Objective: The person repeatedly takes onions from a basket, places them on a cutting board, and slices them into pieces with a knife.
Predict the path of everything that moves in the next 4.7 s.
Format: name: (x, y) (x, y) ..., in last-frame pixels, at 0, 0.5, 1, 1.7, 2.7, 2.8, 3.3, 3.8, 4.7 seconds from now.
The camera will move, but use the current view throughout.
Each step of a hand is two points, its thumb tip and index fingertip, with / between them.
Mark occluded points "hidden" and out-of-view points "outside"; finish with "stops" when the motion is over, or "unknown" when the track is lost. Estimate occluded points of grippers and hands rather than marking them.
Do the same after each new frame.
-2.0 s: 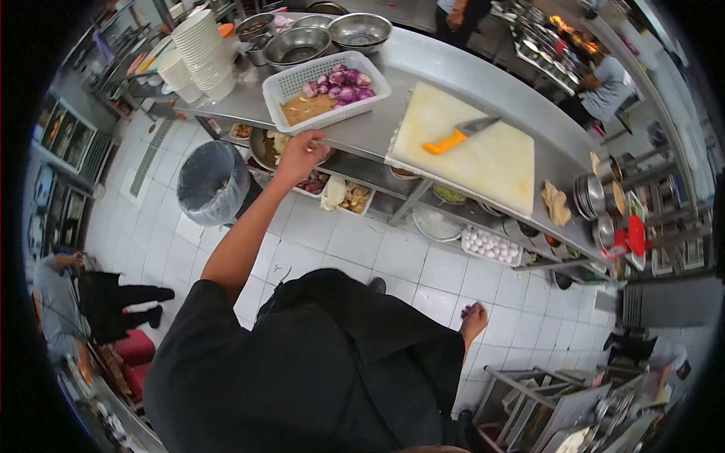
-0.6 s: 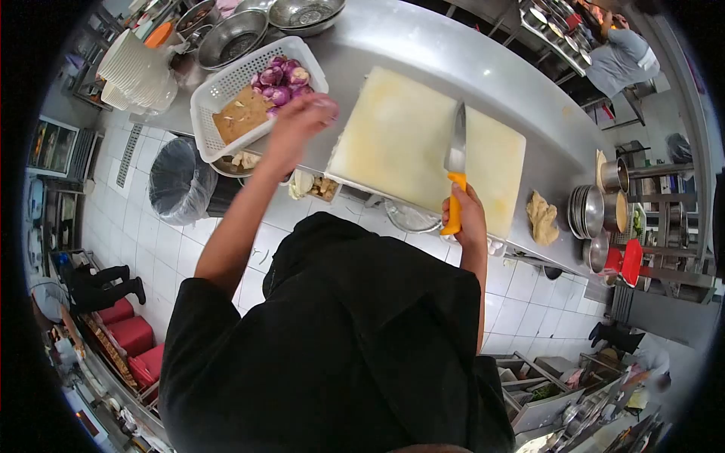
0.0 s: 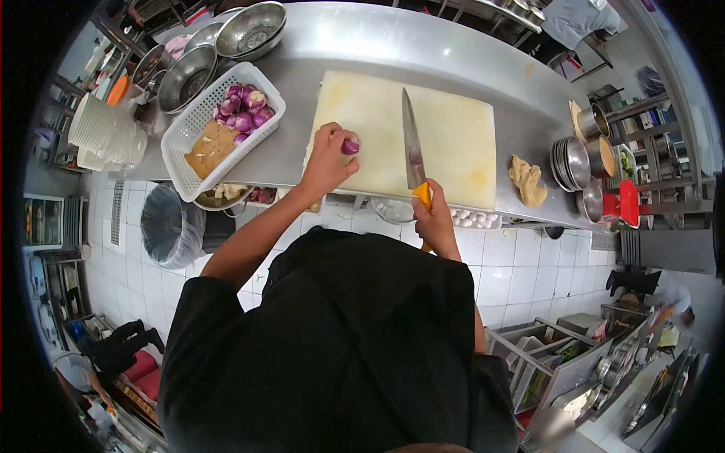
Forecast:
chef's knife with orange handle: (416, 170) (359, 161) (348, 163) (345, 129) stops
left hand: (355, 159)/(352, 138) (350, 145)/(350, 128) (350, 139)/(354, 132) (348, 135)/(353, 131) stops
right hand: (417, 201)/(425, 183) (376, 190)/(389, 166) (373, 194)/(386, 163) (367, 166)/(380, 134) (361, 164)/(379, 131) (363, 159)/(379, 125) (357, 170)/(373, 133) (360, 161)/(375, 127) (355, 164)/(374, 131)

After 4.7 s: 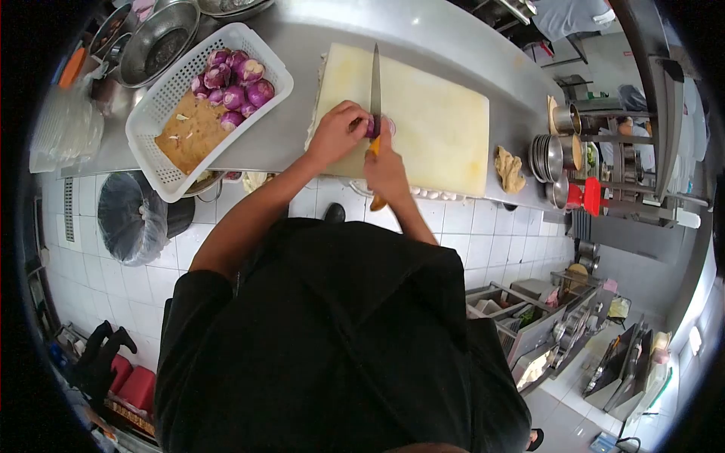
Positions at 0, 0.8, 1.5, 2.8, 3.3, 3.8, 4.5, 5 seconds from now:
chef's knife with orange handle: (376, 127) (380, 136) (387, 128) (386, 140) (395, 149) (384, 126) (397, 139) (396, 137)
right hand: (369, 154)/(389, 121) (382, 163)/(393, 128) (386, 156)/(401, 118) (383, 166)/(398, 134) (397, 173)/(408, 138) (381, 149)/(398, 118) (398, 162)/(410, 125) (394, 158)/(408, 122)

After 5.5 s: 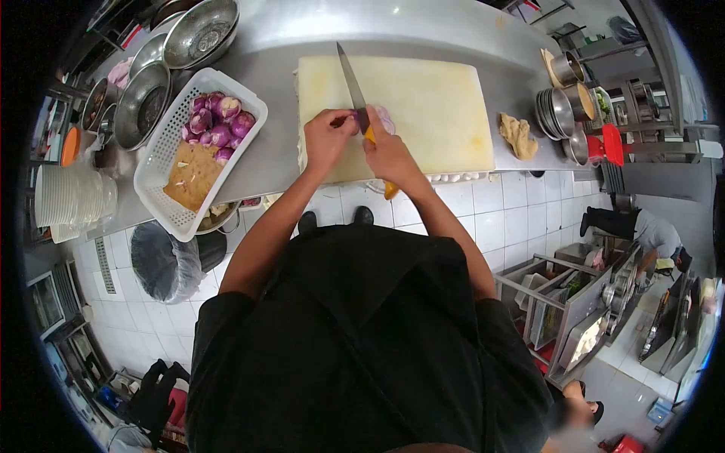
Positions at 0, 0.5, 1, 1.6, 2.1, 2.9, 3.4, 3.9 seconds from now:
chef's knife with orange handle: (364, 120) (370, 141) (375, 136) (359, 130) (375, 143) (374, 138) (370, 141) (364, 138)
right hand: (368, 143)/(375, 107) (375, 162)/(382, 124) (382, 157)/(384, 118) (361, 155)/(370, 118) (383, 166)/(385, 128) (380, 161)/(384, 119) (374, 164)/(380, 125) (366, 161)/(375, 122)

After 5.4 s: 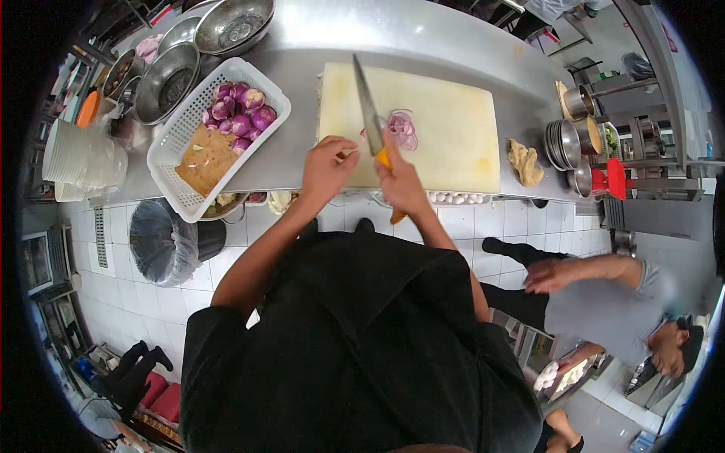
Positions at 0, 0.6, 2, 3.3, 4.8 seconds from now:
chef's knife with orange handle: (375, 138) (395, 137) (381, 151) (377, 145) (409, 154)
dark red onion: hidden (227, 150) (334, 136) (360, 129) (379, 127)
left hand: (355, 155)/(354, 145) (231, 152)/(221, 137) (334, 150)/(335, 124) (352, 132)/(348, 122) (265, 227)/(262, 218)
right hand: (378, 166)/(389, 130) (398, 163)/(408, 138) (383, 173)/(391, 165) (385, 172)/(395, 163) (410, 177)/(413, 181)

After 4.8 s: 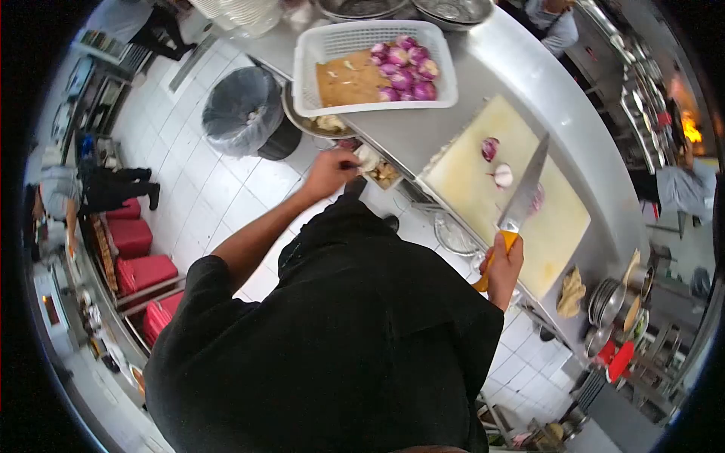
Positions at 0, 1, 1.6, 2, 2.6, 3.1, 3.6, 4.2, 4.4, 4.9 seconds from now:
chef's knife with orange handle: (513, 216) (509, 247) (490, 250) (492, 246) (517, 246) (502, 230) (496, 220) (502, 223) (500, 221) (508, 215)
dark red onion: (503, 176) (503, 176) (478, 172) (475, 171) (470, 169) (470, 169) (470, 169) (493, 184) stops
purple outer layer of onion: (489, 148) (504, 132) stops
thin red strip of peel: (492, 176) (492, 176) (492, 176) (492, 176) (507, 200) hidden hidden hidden hidden hidden
left hand: (353, 173)/(357, 163) (498, 148)/(513, 143) (473, 182)/(483, 181) (486, 193)/(497, 188) (499, 201)/(505, 195) (209, 60)/(210, 49) (447, 155)/(455, 139) (491, 189)/(497, 178) (493, 188)/(499, 181) (496, 188)/(506, 179)
right hand: (500, 234)/(499, 239) (493, 264)/(493, 265) (475, 275)/(477, 277) (477, 274)/(479, 273) (500, 265)/(496, 266) (494, 240)/(492, 242) (485, 239)/(487, 237) (491, 244)/(512, 227) (488, 242)/(512, 222) (492, 240)/(516, 229)

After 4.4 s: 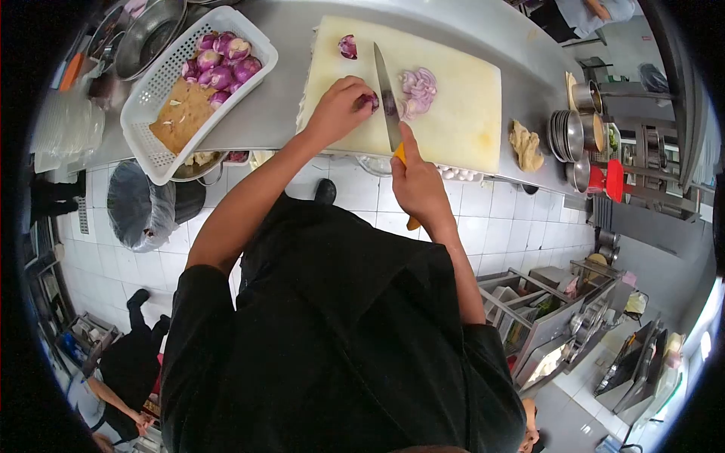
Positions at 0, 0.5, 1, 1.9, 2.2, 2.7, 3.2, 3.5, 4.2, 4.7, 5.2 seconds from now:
chef's knife with orange handle: (394, 134) (401, 121) (412, 107) (396, 112) (390, 99) (385, 99) (383, 97) (382, 98) (388, 97) (385, 98) (400, 97)
left hand: (369, 106)/(370, 95) (370, 104)/(374, 89) (397, 117)/(412, 110) (374, 101)/(374, 91) (373, 97)/(373, 89) (371, 96)/(371, 91) (369, 95)/(370, 89) (370, 96)/(371, 89) (368, 94)/(369, 88) (370, 96)/(370, 89) (379, 99)/(383, 93)
right hand: (396, 162)/(409, 126) (400, 155)/(420, 128) (413, 160)/(430, 132) (397, 138)/(409, 129) (388, 124)/(401, 117) (385, 130)/(399, 121) (381, 124)/(394, 118) (384, 127)/(397, 119) (389, 123)/(399, 117) (385, 125)/(398, 117) (398, 120)/(409, 116)

